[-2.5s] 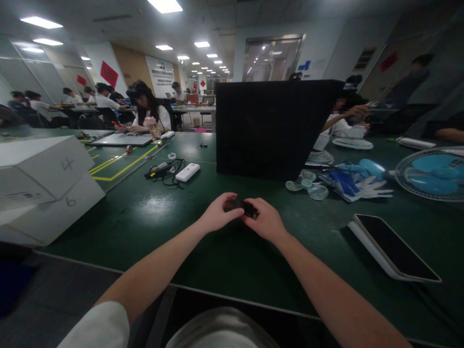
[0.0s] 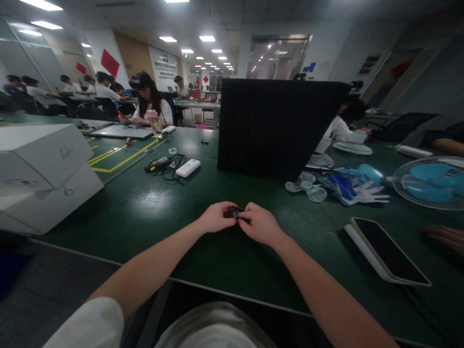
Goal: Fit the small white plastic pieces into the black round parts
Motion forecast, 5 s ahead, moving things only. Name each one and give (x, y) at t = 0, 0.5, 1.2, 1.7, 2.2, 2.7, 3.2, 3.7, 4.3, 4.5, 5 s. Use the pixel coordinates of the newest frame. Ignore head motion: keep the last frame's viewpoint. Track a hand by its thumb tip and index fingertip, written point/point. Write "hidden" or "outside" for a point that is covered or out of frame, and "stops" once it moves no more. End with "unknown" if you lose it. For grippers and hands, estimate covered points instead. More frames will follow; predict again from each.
small black lock-like part: (233, 213) (231, 206) (233, 209) (234, 210) (233, 210) (233, 210) (233, 210) (173, 190) (157, 194) (161, 197) (165, 190)
small white key-like pieces: hidden (252, 218) (259, 197) (244, 207) (243, 211) (243, 211) (243, 209) (178, 188) (160, 192) (165, 194) (170, 185)
left hand: (236, 221)/(238, 208) (233, 213)/(232, 201) (233, 216)/(235, 203) (234, 219)/(236, 206) (234, 219)/(236, 205) (234, 218)/(236, 205) (235, 217)/(234, 204) (175, 195)/(172, 184) (155, 195)/(157, 183) (159, 200)/(162, 187) (173, 194)/(169, 186)
right hand: (240, 219)/(237, 218) (250, 216)/(257, 214) (264, 196)/(262, 195) (247, 204)/(246, 206) (287, 184)/(267, 189) (303, 189)/(277, 189) (302, 189)/(277, 189) (302, 189)/(277, 190) (301, 188)/(278, 190) stops

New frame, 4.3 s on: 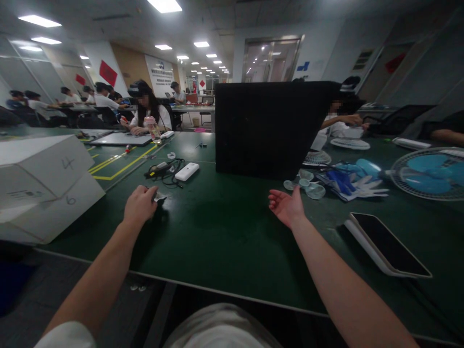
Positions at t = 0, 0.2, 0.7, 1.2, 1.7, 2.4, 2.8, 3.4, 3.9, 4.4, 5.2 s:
small black lock-like part: (157, 199) (161, 202) (165, 195) (174, 190) (171, 197) hidden hidden (234, 209) (232, 212) (228, 207) (230, 214)
small white key-like pieces: (160, 196) (164, 198) (169, 189) hidden hidden hidden (261, 215) hidden hidden (255, 212) (237, 213)
left hand: (155, 200)/(157, 188) (159, 204)/(162, 192) (173, 198)/(169, 191) (182, 195)/(176, 184) (179, 199)/(175, 198) (271, 222)/(262, 216) (259, 209)/(256, 194) (231, 192)/(238, 193) (232, 220)/(234, 203) (228, 214)/(229, 201) (234, 223)/(237, 210)
right hand: (298, 186)/(275, 189) (297, 186)/(274, 189) (295, 185)/(274, 189) (295, 185)/(274, 190) (293, 186)/(273, 191) (293, 186)/(274, 192) (292, 185)/(273, 193) (237, 217)/(234, 204) (242, 214)/(240, 201) (261, 220)/(266, 216) (239, 217)/(237, 217)

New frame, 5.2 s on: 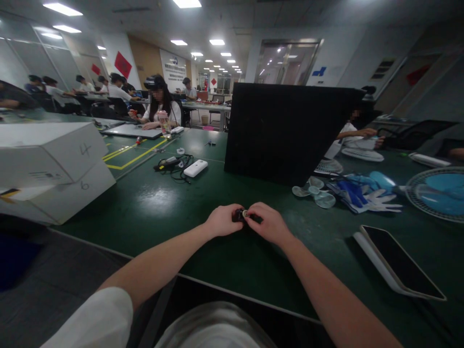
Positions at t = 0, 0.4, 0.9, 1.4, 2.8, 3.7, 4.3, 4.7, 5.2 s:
small black lock-like part: (238, 215) (239, 215) (241, 212) (241, 212) (236, 210) (236, 210) (221, 202) (177, 192) (164, 189)
small white key-like pieces: (246, 214) (253, 212) (260, 211) (260, 208) (245, 211) (246, 211) (232, 202) (183, 190) (171, 188)
left hand: (242, 223)/(244, 211) (242, 224)/(244, 210) (238, 219)/(240, 206) (238, 218)/(240, 206) (238, 219)/(240, 207) (238, 218)/(239, 204) (225, 208)/(224, 197) (180, 196)/(179, 187) (166, 192)/(165, 182)
right hand: (248, 218)/(245, 218) (247, 224)/(244, 219) (262, 207)/(265, 200) (262, 213)/(260, 205) (246, 210)/(247, 212) (311, 193)/(285, 195) stops

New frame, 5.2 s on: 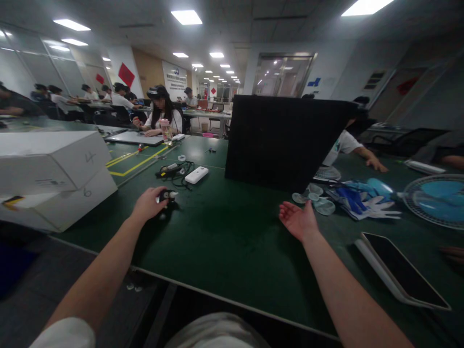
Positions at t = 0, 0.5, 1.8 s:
small black lock-like part: (165, 196) (167, 205) (180, 200)
small white key-like pieces: (173, 195) (167, 203) hidden
left hand: (167, 200)/(166, 189) (161, 201)/(170, 193) (187, 202)/(185, 197)

